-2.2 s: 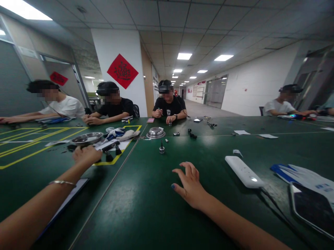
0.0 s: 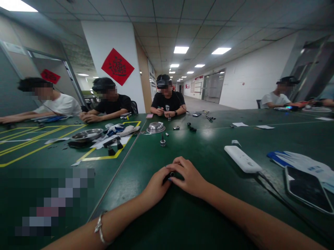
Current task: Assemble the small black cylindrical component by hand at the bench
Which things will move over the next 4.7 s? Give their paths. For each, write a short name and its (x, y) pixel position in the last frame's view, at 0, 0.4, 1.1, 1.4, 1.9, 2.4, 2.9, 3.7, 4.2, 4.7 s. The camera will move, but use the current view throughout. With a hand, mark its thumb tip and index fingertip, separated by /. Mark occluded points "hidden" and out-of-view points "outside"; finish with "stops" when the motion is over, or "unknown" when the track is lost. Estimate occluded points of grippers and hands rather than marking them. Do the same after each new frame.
left hand: (171, 181)/(177, 173) (172, 181)/(175, 166) (173, 181)/(169, 160) (173, 182)/(169, 161) (173, 183)/(171, 162) (173, 184)/(171, 160) (172, 182)/(177, 171) (173, 180)/(175, 161) (174, 178)/(168, 158) (174, 179)/(170, 159)
right hand: (173, 177)/(167, 167) (175, 170)/(167, 165) (174, 174)/(168, 172) (174, 178)/(166, 174) (172, 179)/(170, 166) (176, 171)/(171, 161) (178, 169)/(174, 158) (174, 174)/(171, 173) (175, 175)/(168, 168) (173, 175)/(171, 173)

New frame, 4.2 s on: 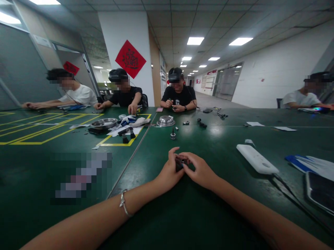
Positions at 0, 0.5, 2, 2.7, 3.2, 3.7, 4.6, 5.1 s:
black cylindrical component: (180, 163) (181, 166) (186, 165) (185, 165) (131, 144) (124, 143) (109, 141) (109, 141)
black cylindrical component: (125, 140) (125, 140) (125, 140) (125, 140) (125, 140) (125, 140) (155, 155) (177, 167)
left hand: (184, 169)/(179, 149) (183, 169)/(180, 150) (184, 171)/(181, 151) (185, 167)/(187, 157) (133, 151)/(134, 146) unknown
right hand: (184, 166)/(178, 159) (183, 166)/(181, 163) (183, 165)/(187, 165) (196, 151)/(191, 149) (192, 155)/(186, 152) (193, 158)/(186, 154) (187, 162)/(182, 158) (183, 169)/(178, 156)

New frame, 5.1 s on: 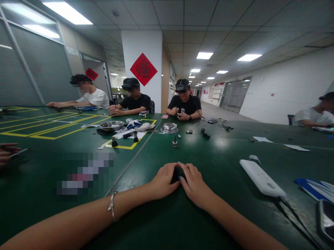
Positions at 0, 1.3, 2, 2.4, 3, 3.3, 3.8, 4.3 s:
left hand: (179, 183)/(182, 169) (178, 182)/(179, 175) (178, 181)/(178, 163) (178, 181)/(177, 163) (178, 181)/(178, 163) (178, 182)/(178, 164) (177, 181)/(178, 162) (173, 174)/(177, 165)
right hand: (182, 178)/(178, 164) (183, 175)/(179, 168) (181, 175)/(177, 171) (181, 174)/(180, 171) (180, 177)/(177, 170) (181, 177)/(177, 174) (180, 176)/(181, 164) (187, 169)/(186, 160)

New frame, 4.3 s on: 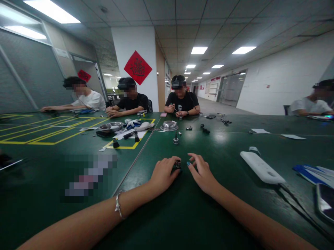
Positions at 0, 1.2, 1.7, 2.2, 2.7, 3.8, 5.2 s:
black cylindrical component: (177, 165) hidden hidden (131, 145) stops
black cylindrical component: (137, 138) hidden hidden hidden hidden (190, 167) (189, 162)
left hand: (176, 170)/(179, 161) (143, 140)/(140, 132) (140, 139)/(135, 132) (142, 138)/(142, 135) (145, 138)/(143, 139) (185, 176)/(190, 158) outside/(232, 247)
right hand: (190, 164)/(188, 155) (189, 170)/(186, 164) (191, 168)/(187, 163) (190, 169)/(186, 166) (190, 171)/(185, 167) (188, 172)/(184, 158) (188, 203)/(179, 208)

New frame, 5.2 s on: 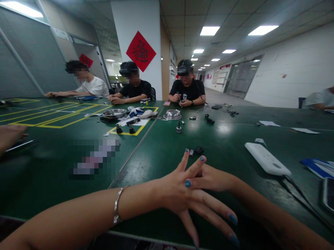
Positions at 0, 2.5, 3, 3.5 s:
right hand: (187, 186)/(178, 191) (210, 175)/(225, 186) (193, 194)/(196, 204) (196, 193)/(205, 201)

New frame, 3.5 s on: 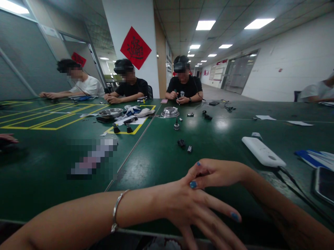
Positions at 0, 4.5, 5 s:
left hand: (206, 234)/(229, 214) (183, 177)/(185, 184) (196, 194)/(188, 196)

